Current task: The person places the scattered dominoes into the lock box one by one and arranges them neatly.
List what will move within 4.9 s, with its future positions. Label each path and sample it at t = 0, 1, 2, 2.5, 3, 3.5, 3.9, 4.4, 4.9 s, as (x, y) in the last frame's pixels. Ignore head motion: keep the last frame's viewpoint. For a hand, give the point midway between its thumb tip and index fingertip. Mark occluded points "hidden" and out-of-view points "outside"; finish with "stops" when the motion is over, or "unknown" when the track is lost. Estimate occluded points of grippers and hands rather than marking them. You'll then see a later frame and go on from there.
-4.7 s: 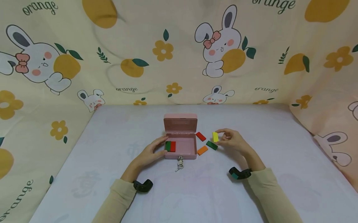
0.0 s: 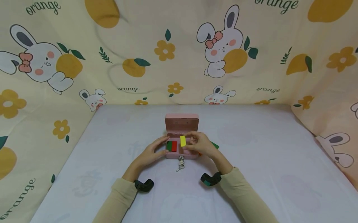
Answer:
right hand: (187, 142) (184, 143) (182, 145) (181, 146) (181, 147) (182, 148) (181, 146) (183, 147) (186, 148)

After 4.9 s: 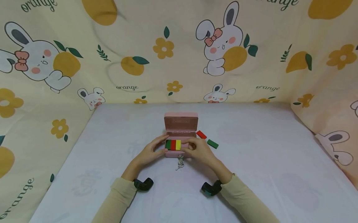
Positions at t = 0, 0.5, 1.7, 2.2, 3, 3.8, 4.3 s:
right hand: (185, 147) (193, 147) (205, 149) (207, 149) stops

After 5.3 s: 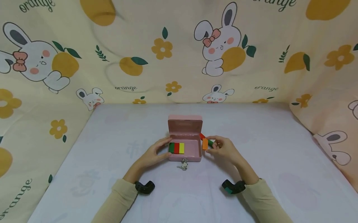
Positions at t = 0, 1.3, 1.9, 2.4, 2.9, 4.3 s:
orange domino: (205, 144) (196, 146) (193, 147) (191, 147) (190, 148) (188, 149)
right hand: (210, 145) (200, 147) (198, 148) (195, 148) (194, 149) (192, 149)

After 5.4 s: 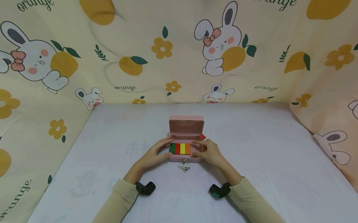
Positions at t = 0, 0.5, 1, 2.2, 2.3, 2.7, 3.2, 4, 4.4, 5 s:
right hand: (195, 148) (202, 146) (204, 145) (215, 145) stops

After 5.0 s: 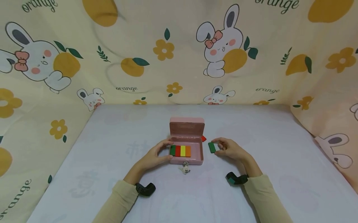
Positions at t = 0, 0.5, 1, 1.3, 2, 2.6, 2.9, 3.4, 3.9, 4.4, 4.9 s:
green domino: (212, 147) (211, 148) (211, 147) (211, 146) (211, 144) (210, 143) (209, 143) (207, 144) (205, 145) (204, 147) (202, 148)
right hand: (216, 148) (216, 148) (216, 148) (216, 147) (215, 145) (214, 144) (213, 144) (211, 145) (210, 146) (208, 148) (207, 149)

